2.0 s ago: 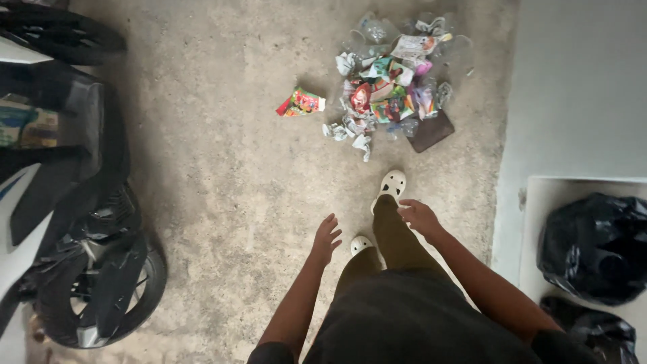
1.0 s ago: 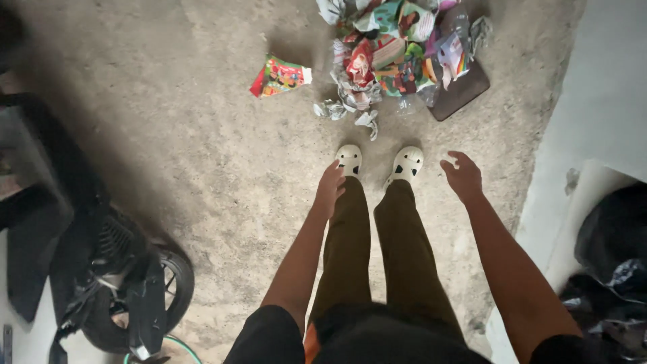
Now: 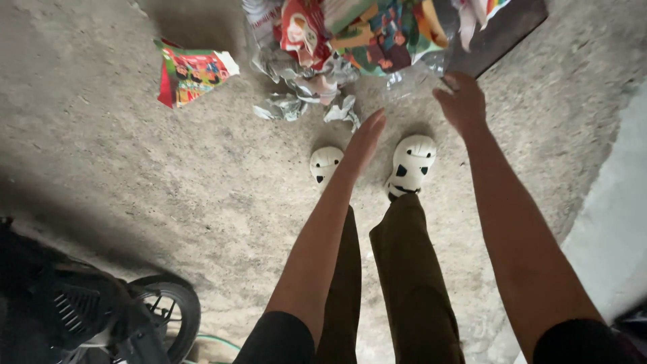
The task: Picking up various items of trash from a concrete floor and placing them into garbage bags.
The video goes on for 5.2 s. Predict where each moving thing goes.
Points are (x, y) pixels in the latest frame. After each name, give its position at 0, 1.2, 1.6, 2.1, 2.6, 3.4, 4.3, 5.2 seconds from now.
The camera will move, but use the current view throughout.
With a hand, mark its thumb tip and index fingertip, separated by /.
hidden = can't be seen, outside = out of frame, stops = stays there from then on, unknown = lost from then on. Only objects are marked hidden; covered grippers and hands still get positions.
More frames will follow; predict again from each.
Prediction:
clear cut bottle top with blue neck ring: (433, 67) (421, 94) (414, 110) (431, 140) (462, 257) outside outside outside
left hand: (383, 121)/(383, 109) (384, 113)/(381, 101) (392, 119)/(381, 98) (393, 149)/(388, 124) (388, 265)/(387, 211) outside/(384, 357) outside outside
right hand: (435, 91)/(449, 74) (422, 126)/(423, 113) (430, 140)/(428, 133) (467, 170)/(467, 161) (535, 340)/(524, 317) outside outside outside

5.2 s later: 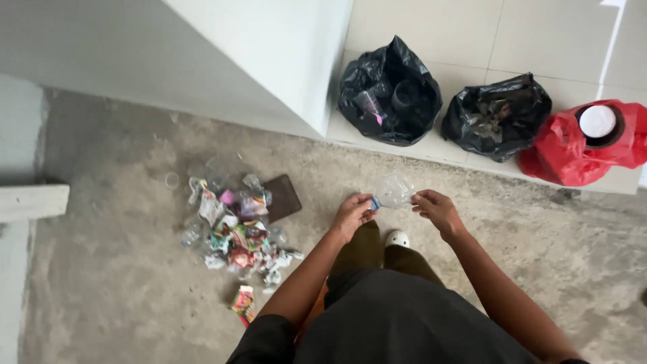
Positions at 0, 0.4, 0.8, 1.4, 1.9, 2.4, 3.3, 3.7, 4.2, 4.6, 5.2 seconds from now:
clear cut bottle top with blue neck ring: (393, 192) (389, 156) (409, 114) (369, 171) (369, 171) (369, 171) (369, 171) (369, 171) (369, 171) (369, 171) hidden
left hand: (369, 202)/(372, 197) (366, 159)/(370, 155) (388, 121)/(384, 117) (377, 105)/(376, 106) (365, 157)/(367, 154) (351, 185)/(355, 181) (294, 262)/(292, 254) (273, 310)/(278, 300) (271, 326)/(281, 320) (267, 326)/(278, 320) (276, 292)/(276, 290)
right hand: (416, 196)/(412, 198) (411, 160)/(408, 165) (422, 128)/(419, 130) (402, 109)/(405, 104) (390, 154)/(390, 150) (379, 177)/(380, 171) (308, 235)/(308, 228) (293, 253)/(292, 248) (283, 261)/(283, 255) (275, 259)/(274, 254) (276, 247)/(276, 243)

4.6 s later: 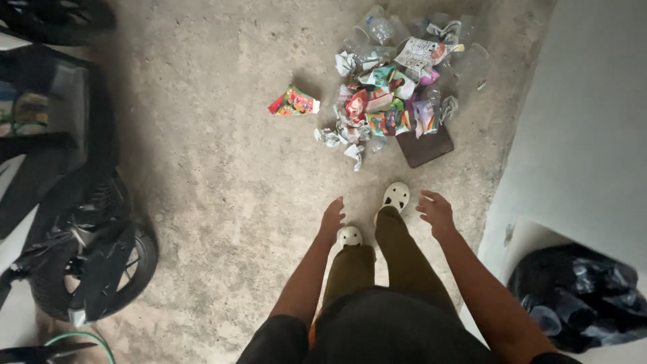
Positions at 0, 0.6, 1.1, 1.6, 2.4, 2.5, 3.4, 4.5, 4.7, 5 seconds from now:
Sprite bottle with green label: hidden hidden hidden hidden (374, 136) (374, 136) (363, 166) (375, 118) (375, 112) (376, 111)
teal and white illustrated paper: (388, 80) (388, 80) (388, 80) (371, 91) (359, 101) (359, 106) (352, 121) hidden hidden hidden
red and green paper with printed text: (379, 101) (379, 101) (379, 101) (379, 101) (372, 95) (371, 104) (361, 140) (367, 107) stops
left hand: (341, 198)/(340, 198) (359, 180)/(358, 176) (369, 138)/(365, 133) (357, 132)/(351, 126) (358, 143)/(355, 129) (356, 149)/(356, 137) (347, 158)/(344, 143) (368, 139)/(365, 133) (366, 132)/(362, 124) (357, 102)/(348, 90)
right hand: (420, 198)/(421, 191) (406, 168)/(408, 163) (401, 121)/(410, 115) (379, 120)/(386, 109) (374, 147)/(369, 137) (378, 150)/(376, 145) (363, 164)/(364, 162) (379, 137)/(377, 141) (385, 134)/(381, 138) (395, 132)/(391, 136)

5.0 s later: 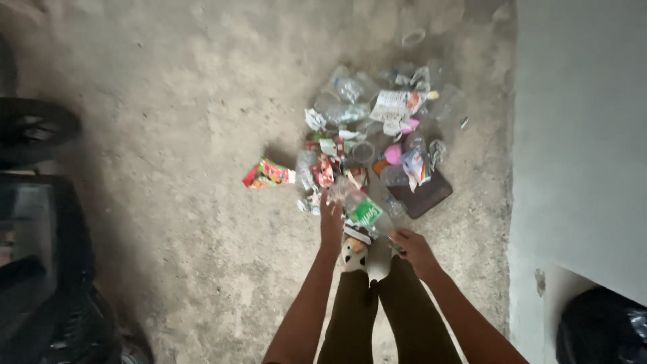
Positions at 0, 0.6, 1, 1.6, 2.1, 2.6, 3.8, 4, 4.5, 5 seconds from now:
Sprite bottle with green label: (365, 210) (385, 231) (392, 278) (425, 329) outside outside outside outside outside outside
left hand: (340, 204)/(328, 190) (337, 229)/(335, 207) (352, 268)/(353, 240) (404, 321)/(404, 294) outside outside outside outside outside outside
right hand: (392, 234)/(388, 235) (437, 260)/(433, 250) (443, 329)/(438, 313) outside outside outside outside outside outside outside

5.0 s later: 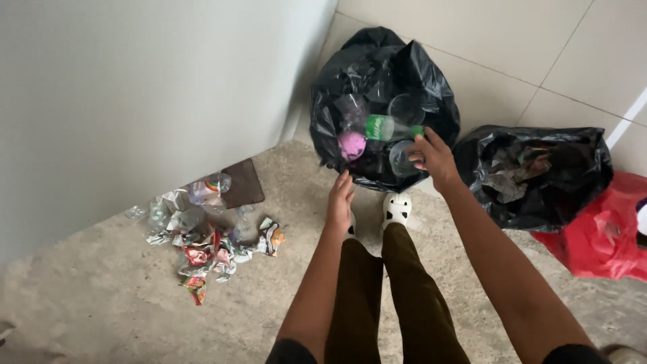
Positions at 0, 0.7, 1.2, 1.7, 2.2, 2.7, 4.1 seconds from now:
Sprite bottle with green label: (380, 127) (383, 145) stops
black garbage bag of plastic containers: (383, 109) (379, 119) (376, 129) (368, 193) stops
left hand: (348, 179)/(347, 171) (327, 190)/(331, 179) (347, 202)/(340, 191) (354, 221)/(346, 206) (359, 259)/(352, 239) (314, 305)/(299, 288) (317, 327)/(311, 326)
right hand: (419, 135)/(419, 131) (430, 170)/(428, 168) (436, 179)/(436, 173) (420, 217)/(420, 200) (373, 254)/(372, 237) (327, 303)/(321, 289) (320, 298)/(320, 288)

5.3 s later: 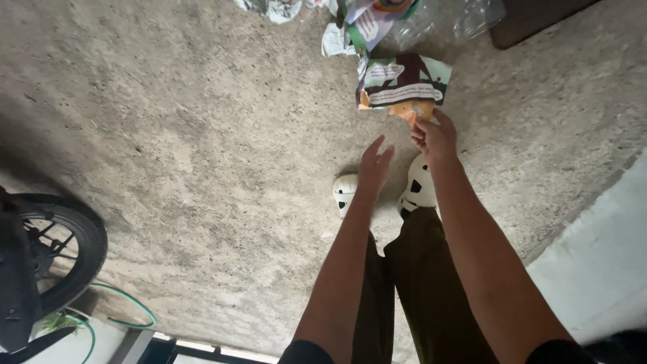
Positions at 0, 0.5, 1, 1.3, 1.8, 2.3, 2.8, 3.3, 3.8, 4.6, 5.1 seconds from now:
orange, green and brown illustrated paper: (403, 88) (404, 102) (434, 132) (484, 129) (609, 325) outside outside outside outside outside outside
left hand: (392, 148)/(384, 136) (390, 147)/(381, 132) (409, 166)/(386, 136) (437, 246)/(431, 185) unknown
right hand: (419, 119)/(432, 107) (418, 135)/(419, 133) (475, 211)/(467, 197) outside unknown

